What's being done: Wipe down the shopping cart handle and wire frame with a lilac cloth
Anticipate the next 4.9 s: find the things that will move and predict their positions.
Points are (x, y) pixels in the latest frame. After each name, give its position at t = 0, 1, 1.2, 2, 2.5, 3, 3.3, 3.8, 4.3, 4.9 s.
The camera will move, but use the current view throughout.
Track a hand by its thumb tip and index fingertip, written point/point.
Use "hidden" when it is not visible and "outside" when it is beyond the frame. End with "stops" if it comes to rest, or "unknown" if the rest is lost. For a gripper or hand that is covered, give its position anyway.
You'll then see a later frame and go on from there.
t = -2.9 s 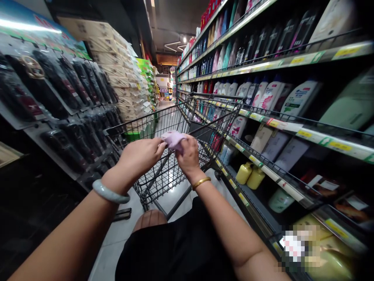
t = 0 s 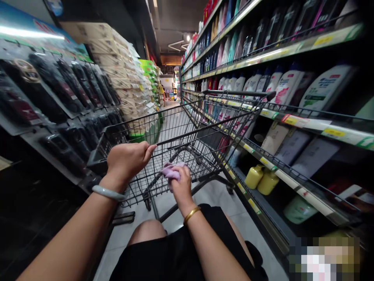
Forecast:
lilac cloth: (172, 171) (187, 159) (178, 170) (180, 137) (223, 128) (211, 137) (219, 137) (205, 152) (215, 164) (240, 143)
dark wire shopping cart: (178, 152) (176, 155) (176, 153) (170, 151) (168, 151) (170, 150) (172, 150) (171, 154) stops
left hand: (154, 146)/(142, 155) (142, 148)/(142, 139) (163, 145)/(162, 134) (162, 142)/(163, 148) (152, 136)/(150, 147) (175, 134)/(177, 127) (191, 140)/(187, 137) (191, 142)/(187, 136) (191, 146)/(186, 137) (192, 143)/(182, 141)
right hand: (174, 177)/(170, 171) (184, 172)/(181, 164) (178, 179)/(173, 171) (185, 143)/(177, 138) (223, 137)/(219, 129) (213, 147)/(205, 141) (221, 148)/(213, 141) (208, 156)/(201, 158) (219, 166)/(212, 167) (240, 155)/(235, 146)

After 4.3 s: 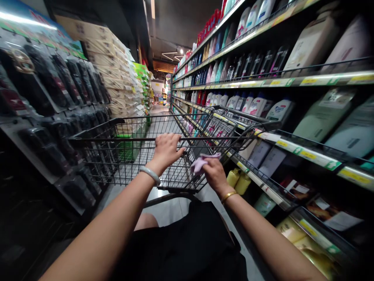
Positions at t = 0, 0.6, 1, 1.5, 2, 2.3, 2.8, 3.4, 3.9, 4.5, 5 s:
lilac cloth: (202, 162) (222, 146) (216, 154) (193, 167) (185, 177) (195, 172) (207, 149) (198, 153) (196, 161) (184, 177) (190, 173)
dark wire shopping cart: (164, 152) (165, 153) (165, 153) (169, 154) (168, 152) (168, 151) (171, 148) (170, 149) (168, 149) (160, 151) (163, 151)
left hand: (184, 147)/(180, 140) (186, 144)/(177, 142) (183, 145)/(173, 143) (199, 139)/(195, 133) (214, 151)/(206, 141) (207, 149)/(201, 140) (196, 142)/(189, 139) (192, 140)/(187, 140) (193, 142)/(188, 139) (191, 143)/(185, 142) (184, 141)/(180, 143)
right hand: (205, 164)/(200, 165) (222, 155)/(218, 148) (214, 165)/(211, 157) (193, 174)/(185, 167) (186, 181)/(180, 177) (200, 177)/(192, 170) (210, 158)/(204, 152) (202, 161)/(195, 155) (197, 172)/(189, 167) (186, 183)/(176, 180) (200, 176)/(191, 172)

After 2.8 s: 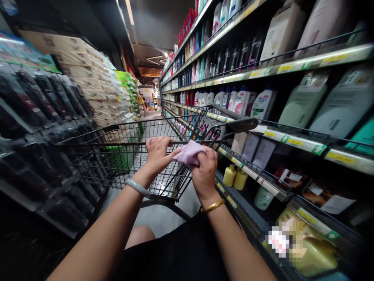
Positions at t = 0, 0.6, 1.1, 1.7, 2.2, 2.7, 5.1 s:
lilac cloth: (191, 154) (182, 159) (181, 168) (172, 186) (173, 182) (231, 147) (172, 181)
dark wire shopping cart: (153, 158) (153, 159) (150, 159) (141, 162) (144, 162) (140, 157) (154, 155)
left hand: (179, 148)/(173, 145) (176, 146)/(171, 147) (177, 148)/(172, 146) (174, 150)/(169, 149) (165, 149)/(163, 151) (186, 151)/(188, 150) (167, 145)/(167, 136)
right hand: (196, 163)/(188, 157) (187, 167)/(179, 162) (184, 179)/(174, 175) (174, 193)/(163, 191) (184, 185)/(174, 182) (230, 158)/(232, 143) (174, 178)/(175, 172)

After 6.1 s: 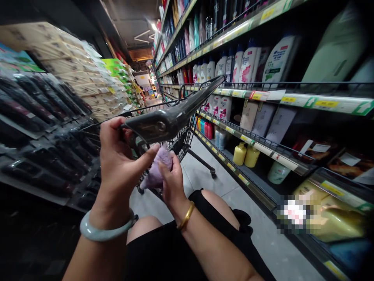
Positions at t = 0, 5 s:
lilac cloth: (158, 166) (160, 156)
right hand: (160, 162)/(163, 153) (158, 154)/(157, 140)

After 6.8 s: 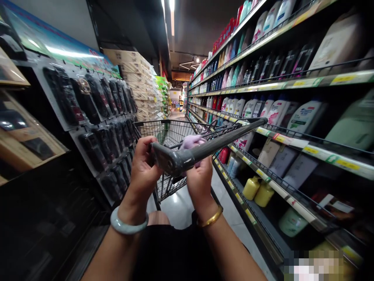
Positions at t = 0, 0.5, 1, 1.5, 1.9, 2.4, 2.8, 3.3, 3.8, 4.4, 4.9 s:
lilac cloth: (192, 144) (253, 162) (210, 132) (201, 135) (176, 122) (195, 124) (197, 121) (198, 113) (186, 134) (180, 142) (188, 136)
dark wire shopping cart: (174, 156) (169, 162) (169, 166) (169, 162) (176, 155) (181, 152) (179, 152) (177, 154) stops
left hand: (169, 154)/(157, 143) (167, 157)/(157, 144) (162, 160)/(153, 145) (156, 161)/(145, 145) (153, 148)/(145, 133) (178, 122)/(166, 129) (169, 120)/(159, 131) (163, 122)/(156, 131) (162, 121)/(157, 131) (161, 122)/(154, 133) (155, 122)/(147, 135)
right hand: (186, 158)/(189, 141) (235, 178)/(243, 166) (202, 145)/(189, 138) (210, 137)/(199, 134) (175, 132)/(168, 128) (189, 116)/(187, 116) (197, 113)/(192, 112) (199, 100)/(193, 99) (188, 114)/(186, 114) (178, 143)/(175, 126) (188, 133)/(181, 122)

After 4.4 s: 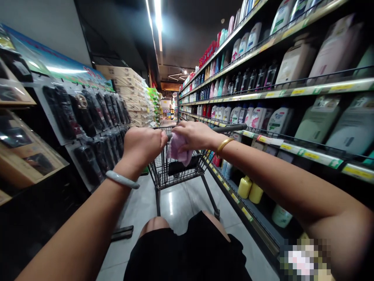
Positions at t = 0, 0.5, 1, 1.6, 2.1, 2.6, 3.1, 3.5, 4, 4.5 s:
lilac cloth: (181, 148) (187, 142) (194, 144) (180, 152) (191, 138) (197, 130) (189, 131) (185, 134) (199, 136) (196, 142)
dark wire shopping cart: (176, 157) (177, 157) (179, 157) (178, 160) (176, 159) (175, 159) (173, 160) (171, 159) (171, 161) (170, 162)
left hand: (166, 132)/(158, 141) (160, 131)/(152, 143) (148, 131)/(140, 144) (175, 122)/(173, 122) (180, 129)/(173, 136) (175, 128)/(167, 136) (171, 129)/(163, 137) (164, 129)/(156, 137) (160, 130)/(152, 140) (158, 131)/(151, 142)
right hand: (179, 148)/(176, 134) (187, 139)/(181, 130) (189, 131)/(186, 128) (184, 130)/(181, 128) (190, 126)/(189, 128) (196, 131)/(198, 133) (194, 129)/(193, 128) (194, 131)/(191, 127) (208, 135)/(203, 129) (197, 142)/(199, 136)

